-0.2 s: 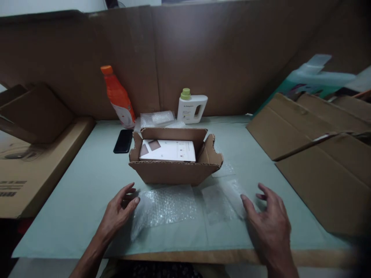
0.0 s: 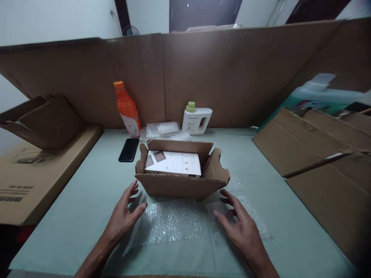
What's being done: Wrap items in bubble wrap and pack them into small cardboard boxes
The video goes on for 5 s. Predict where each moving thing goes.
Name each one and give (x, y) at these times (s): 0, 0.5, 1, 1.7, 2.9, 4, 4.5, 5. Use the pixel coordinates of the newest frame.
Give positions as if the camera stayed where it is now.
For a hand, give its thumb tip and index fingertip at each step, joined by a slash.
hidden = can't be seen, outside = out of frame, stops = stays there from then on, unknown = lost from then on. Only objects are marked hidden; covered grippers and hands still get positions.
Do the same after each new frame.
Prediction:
cardboard box holding a white carton: (179, 173) (173, 146) (171, 143) stops
bubble wrap strip: (168, 222) (168, 222) (159, 223) (169, 226) (162, 216) (162, 220) (162, 220) (163, 211)
bubble wrap sheet: (238, 218) (238, 218) (238, 218) (249, 235) (230, 272) (163, 207) (163, 207) (163, 201)
left hand: (145, 200)/(138, 183) (155, 160)/(153, 147) (127, 221)/(124, 218) (161, 211)/(164, 196) outside/(216, 249) (154, 240)/(158, 221) (142, 245)/(145, 218) outside/(159, 239)
right hand: (218, 208)/(221, 192) (194, 159)/(192, 153) (191, 210)/(188, 202) (239, 254)/(233, 237) (268, 248)/(256, 237) (168, 171)/(166, 171) (176, 193)/(175, 181) (173, 253)/(165, 251)

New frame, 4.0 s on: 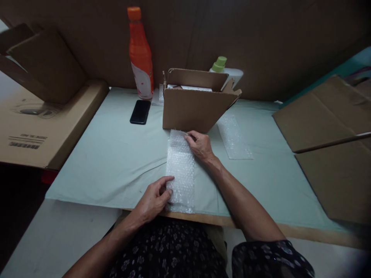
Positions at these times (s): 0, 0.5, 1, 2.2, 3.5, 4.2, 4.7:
bubble wrap strip: (180, 176) (181, 176) (180, 169) (180, 164) (177, 178) (193, 185) (206, 170)
bubble wrap sheet: (181, 166) (181, 166) (181, 161) (180, 158) (177, 178) (193, 185) (206, 170)
left hand: (173, 189)/(174, 177) (163, 192)/(164, 173) (170, 216)/(179, 189) (174, 190)/(176, 174) (173, 182)/(160, 163) (191, 196)/(181, 164) (191, 173)/(193, 138)
right hand: (185, 135)/(183, 136) (196, 155)/(195, 144) (189, 200)/(181, 198) (188, 190)/(181, 186) (186, 182)/(182, 173) (201, 181)/(200, 181) unknown

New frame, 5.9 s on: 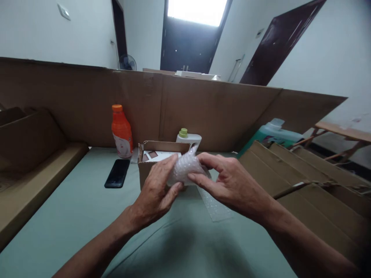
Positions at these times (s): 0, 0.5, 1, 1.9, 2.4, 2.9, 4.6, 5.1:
cardboard box holding a white carton: (159, 158) (159, 158) (159, 158) (170, 167) (169, 167) (170, 167) (168, 200) (109, 214)
bubble wrap strip: (187, 169) (185, 197) (184, 186) hidden hidden hidden (187, 180) (187, 180)
bubble wrap sheet: (187, 169) (190, 197) (184, 184) hidden hidden hidden hidden hidden
left hand: (179, 181)/(180, 156) (183, 202)/(189, 190) (178, 186)/(180, 175) (162, 164)/(167, 166) (161, 165)/(167, 165) (162, 163)/(167, 164) (143, 235)/(129, 192) unknown
right hand: (189, 173)/(199, 178) (200, 200)/(196, 198) (188, 179)/(191, 181) unknown

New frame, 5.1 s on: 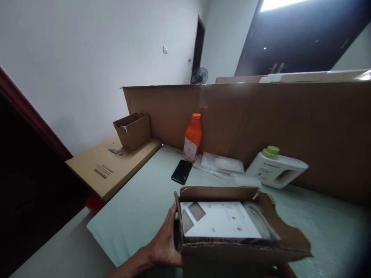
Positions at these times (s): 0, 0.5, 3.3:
cardboard box holding a white carton: (181, 205) (130, 185) hidden

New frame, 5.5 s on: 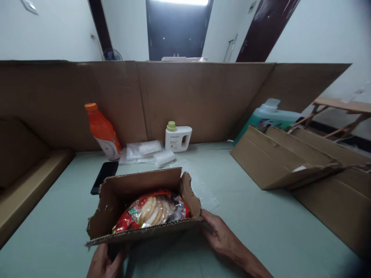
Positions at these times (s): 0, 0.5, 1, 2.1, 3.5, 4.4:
cardboard box holding a snack bag: (146, 210) (152, 208) (157, 206) (158, 188) (159, 183) (152, 168)
long bubble wrap strip: (164, 158) (164, 158) (168, 154) outside (163, 259) (166, 274)
right hand: (197, 224)/(185, 212) (195, 180)/(190, 178) (178, 157)/(175, 155) (207, 274)/(191, 274) (181, 206)/(183, 189) outside

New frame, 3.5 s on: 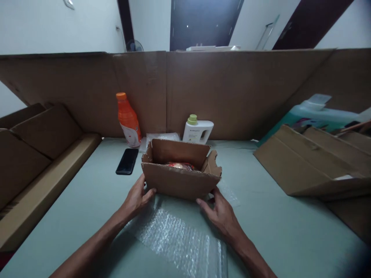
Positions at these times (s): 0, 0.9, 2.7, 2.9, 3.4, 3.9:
flat bubble wrap sheet: (229, 196) (229, 196) (229, 196) (229, 196) (230, 227) (149, 272)
cardboard box holding a snack bag: (180, 173) (173, 158) stops
long bubble wrap strip: (180, 241) (182, 253) (160, 270) (161, 277) (158, 272) (156, 269)
left hand: (153, 186)/(152, 172) (141, 203)/(144, 204) (157, 263)/(160, 243) (145, 276)/(150, 259) outside outside
right hand: (199, 198)/(201, 182) outside outside/(243, 276) (234, 222)/(221, 205) (244, 237)/(237, 231) outside

